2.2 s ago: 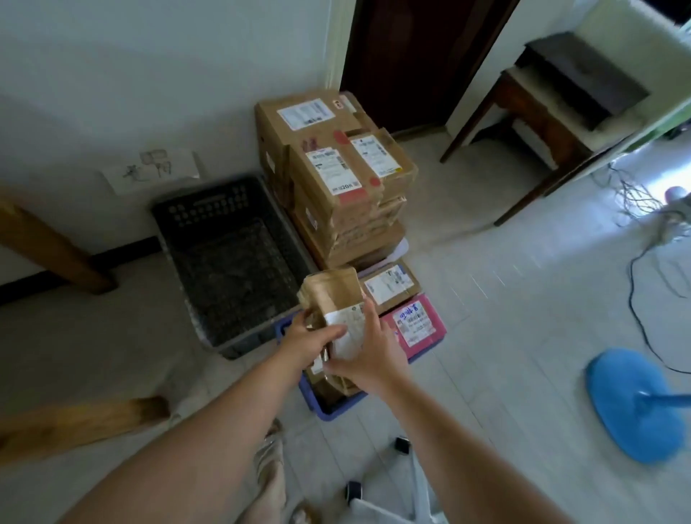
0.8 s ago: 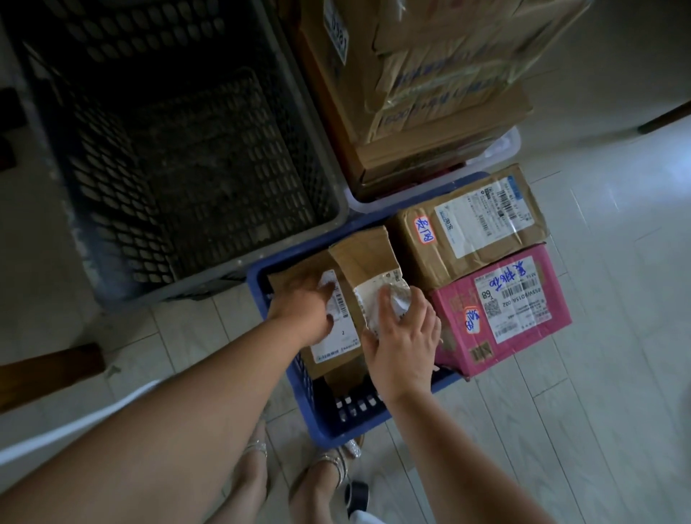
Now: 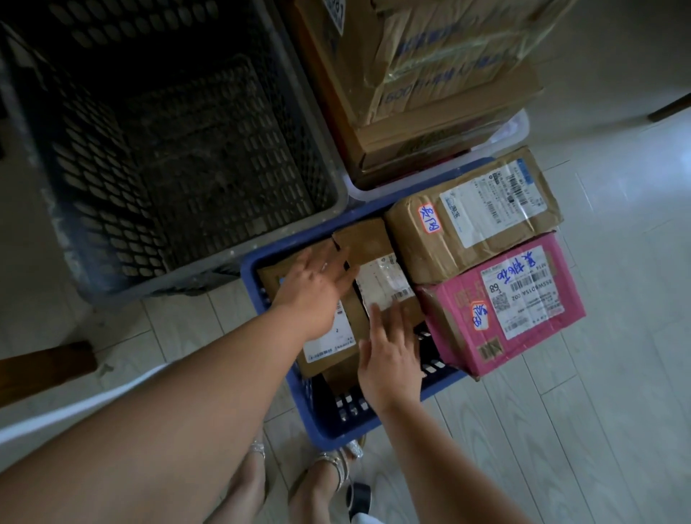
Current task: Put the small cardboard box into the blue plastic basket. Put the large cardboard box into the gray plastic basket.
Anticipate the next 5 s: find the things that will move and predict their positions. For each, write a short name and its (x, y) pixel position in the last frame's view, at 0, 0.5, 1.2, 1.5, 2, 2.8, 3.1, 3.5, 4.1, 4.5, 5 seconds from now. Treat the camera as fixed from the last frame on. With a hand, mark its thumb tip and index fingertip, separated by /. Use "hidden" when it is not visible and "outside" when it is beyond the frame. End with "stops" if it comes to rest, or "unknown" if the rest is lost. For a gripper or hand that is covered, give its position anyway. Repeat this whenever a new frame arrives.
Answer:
left hand: (336, 297)/(361, 253) (335, 298)/(352, 236) unknown
right hand: (363, 333)/(377, 297) (372, 334)/(396, 291) unknown

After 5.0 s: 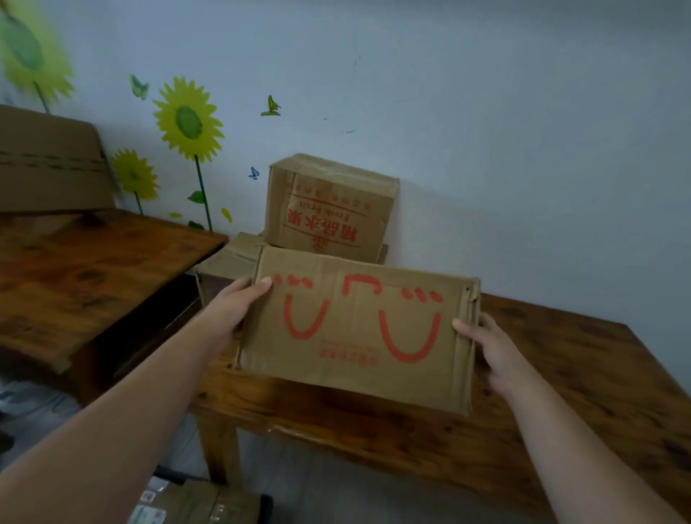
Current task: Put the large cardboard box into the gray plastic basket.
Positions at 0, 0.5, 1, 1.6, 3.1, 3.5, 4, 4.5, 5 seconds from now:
large cardboard box with red smiley face: (358, 327) (395, 315) (409, 331) (434, 324) outside outside outside outside outside
left hand: (271, 275)/(273, 281) (297, 266)/(306, 282) (332, 293)/(329, 283) (366, 300)/(359, 285) outside outside outside outside (673, 440)/(667, 441)
right hand: (452, 321)/(450, 313) (513, 299)/(479, 308) (496, 334)/(496, 316) (523, 347)/(528, 326) outside outside outside outside outside

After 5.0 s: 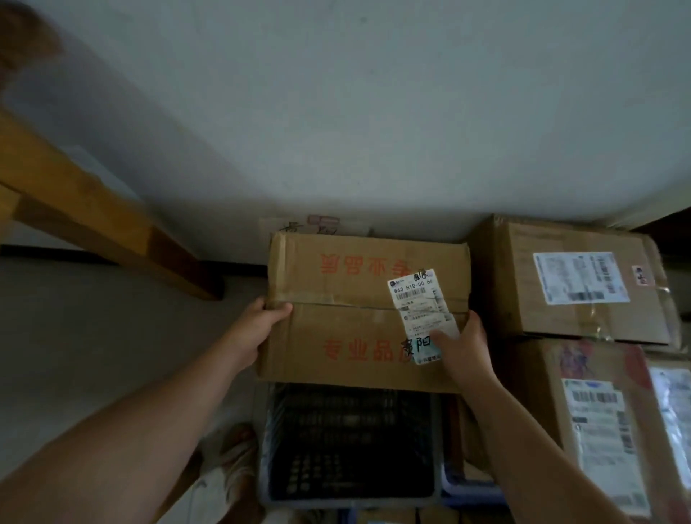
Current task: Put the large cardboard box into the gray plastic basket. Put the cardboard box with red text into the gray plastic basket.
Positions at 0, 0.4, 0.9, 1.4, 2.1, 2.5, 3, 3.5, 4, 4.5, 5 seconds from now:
large cardboard box with red smiley face: (367, 311) (359, 307) (359, 311) (352, 317) (352, 324) (352, 324) (352, 324) (352, 324) hidden hidden hidden
left hand: (294, 303)/(292, 301) (292, 306)/(295, 302) (301, 303)/(295, 305) (322, 332)/(315, 306) (321, 345)/(307, 308) (304, 446)/(278, 344) unknown
right hand: (434, 331)/(459, 312) (416, 320)/(449, 296) (410, 325)/(432, 308) (386, 343)/(395, 323) (394, 357)/(403, 328) (416, 484)/(456, 413) unknown

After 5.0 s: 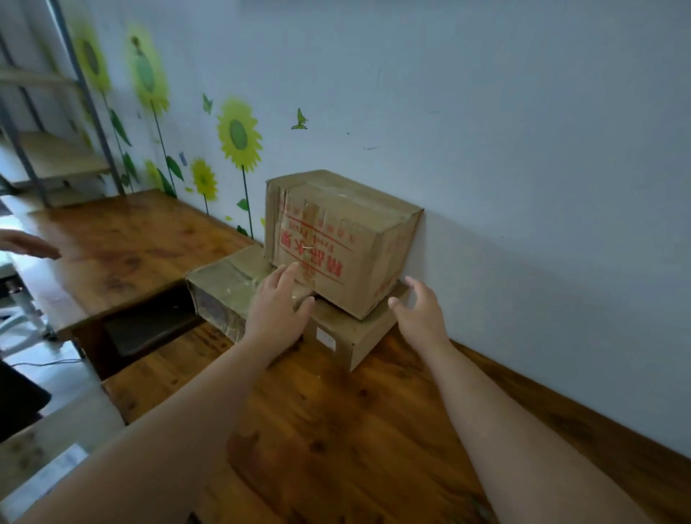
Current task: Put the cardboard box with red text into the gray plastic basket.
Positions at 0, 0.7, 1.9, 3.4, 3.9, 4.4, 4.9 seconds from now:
cardboard box with red Fresh Fruit text: (341, 240) (346, 247) (442, 341) (455, 408) (563, 500) outside outside
left hand: (311, 291)/(292, 256) (285, 210)/(265, 203) (307, 301)/(323, 277) (335, 321)/(344, 307) (421, 409)/(434, 370) outside unknown
right hand: (390, 295)/(405, 273) (350, 262)/(393, 255) (528, 429)/(589, 391) (598, 515)/(612, 485) outside unknown

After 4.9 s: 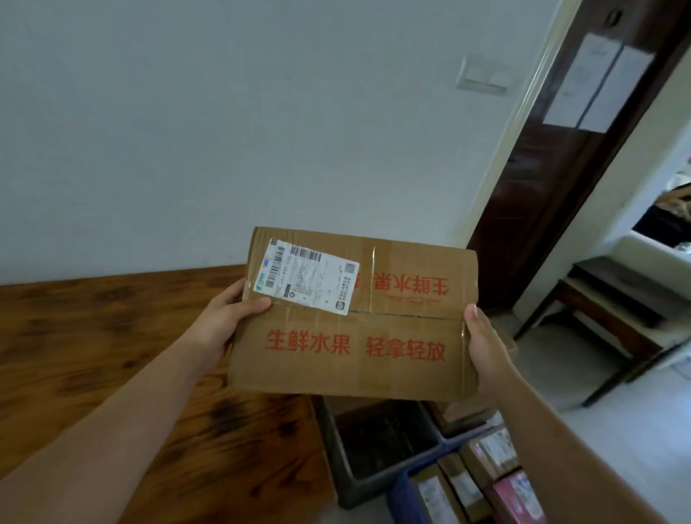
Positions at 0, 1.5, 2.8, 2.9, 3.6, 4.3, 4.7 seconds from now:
cardboard box with red Fresh Fruit text: (356, 314) (395, 396) (390, 409) (389, 412) (387, 423) (383, 429) (386, 431)
left hand: (272, 303)/(271, 277) (358, 398)/(349, 400) (351, 407)/(345, 408) (350, 408)/(344, 410) (371, 433)/(352, 404) (366, 438)/(348, 413) (376, 399)/(356, 373)
right hand: (471, 302)/(450, 299) (430, 371)/(430, 373) (424, 383)/(425, 391) (422, 385)/(424, 392) (403, 425)/(403, 399) (403, 428)/(399, 404) (405, 395)/(402, 371)

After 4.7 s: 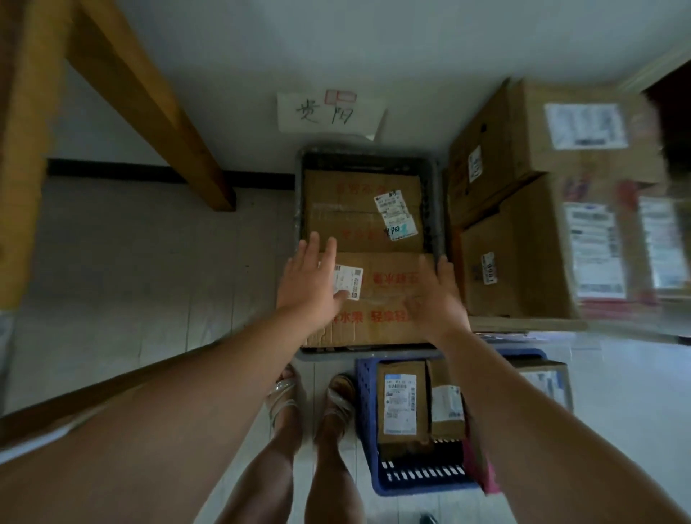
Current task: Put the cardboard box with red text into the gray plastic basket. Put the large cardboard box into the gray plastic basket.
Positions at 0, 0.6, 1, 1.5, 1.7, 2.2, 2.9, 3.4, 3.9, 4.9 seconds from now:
right hand: (408, 295)/(425, 249) (565, 277)/outside unknown

